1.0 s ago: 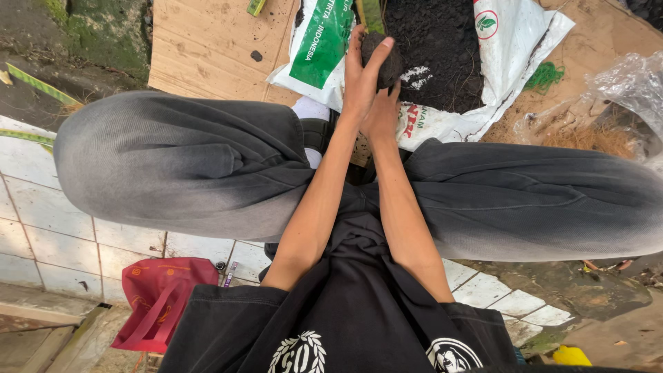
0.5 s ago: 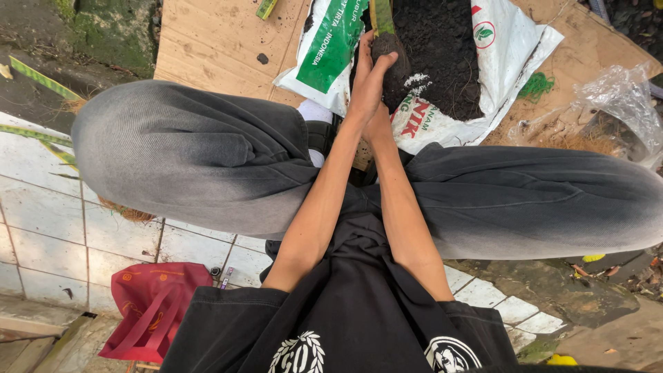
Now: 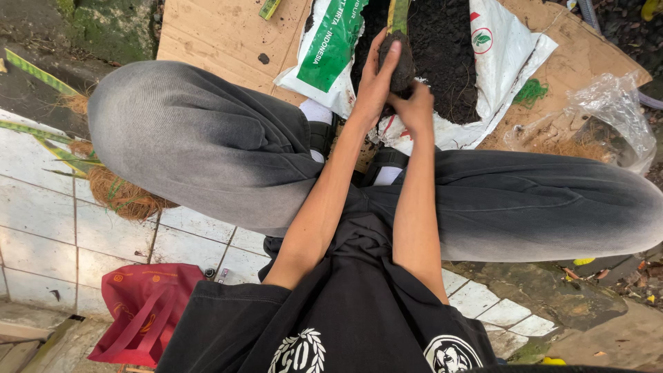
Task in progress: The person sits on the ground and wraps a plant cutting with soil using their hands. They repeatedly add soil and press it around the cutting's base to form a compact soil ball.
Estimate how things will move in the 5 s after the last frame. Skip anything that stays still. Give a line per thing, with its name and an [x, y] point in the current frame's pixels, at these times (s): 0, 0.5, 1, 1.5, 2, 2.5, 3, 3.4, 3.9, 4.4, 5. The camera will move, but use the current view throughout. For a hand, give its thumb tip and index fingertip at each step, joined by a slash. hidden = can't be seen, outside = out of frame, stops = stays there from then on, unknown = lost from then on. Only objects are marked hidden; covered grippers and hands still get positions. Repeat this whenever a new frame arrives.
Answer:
snake plant cutting with soil ball: [396, 52] [398, 53] [399, 68] [400, 67] [397, 67] [390, 78] [385, 48] [392, 61] [424, 79] [441, 102] [447, 104]
left hand: [395, 48]/[392, 29] [410, 60]/[396, 36] [375, 54]/[399, 51] [383, 56]/[406, 49] [379, 60]/[404, 54] [374, 70]/[399, 69] [365, 39]/[390, 41] [366, 51]/[391, 51] [455, 99]/[436, 80] [468, 120]/[467, 104] [475, 124]/[467, 110]
right hand: [388, 95]/[399, 82] [426, 91]/[433, 77] [387, 104]/[392, 85] [387, 113]/[387, 87] [396, 97]/[398, 82] [409, 99]/[411, 87] [400, 85]/[418, 48] [419, 95]/[434, 63] [454, 84]/[421, 76] [454, 75]/[433, 81] [484, 97]/[426, 80]

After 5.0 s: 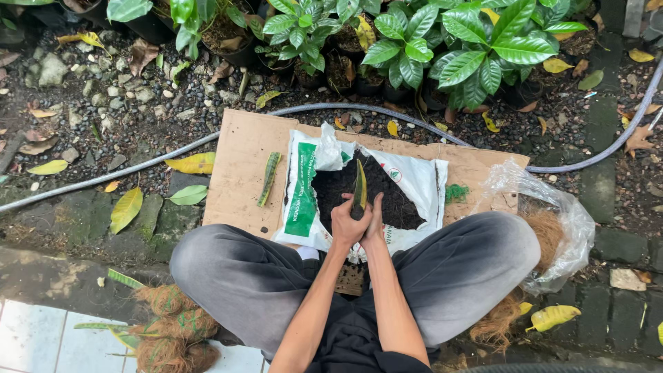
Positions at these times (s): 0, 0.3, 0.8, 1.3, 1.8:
snake plant cutting with soil ball: [358, 204] [343, 202] [362, 207] [344, 199] [368, 207]
left hand: [369, 207]/[365, 202] [350, 192]/[347, 198] [377, 200]/[369, 200] [354, 189]/[351, 192] [377, 204]/[369, 201]

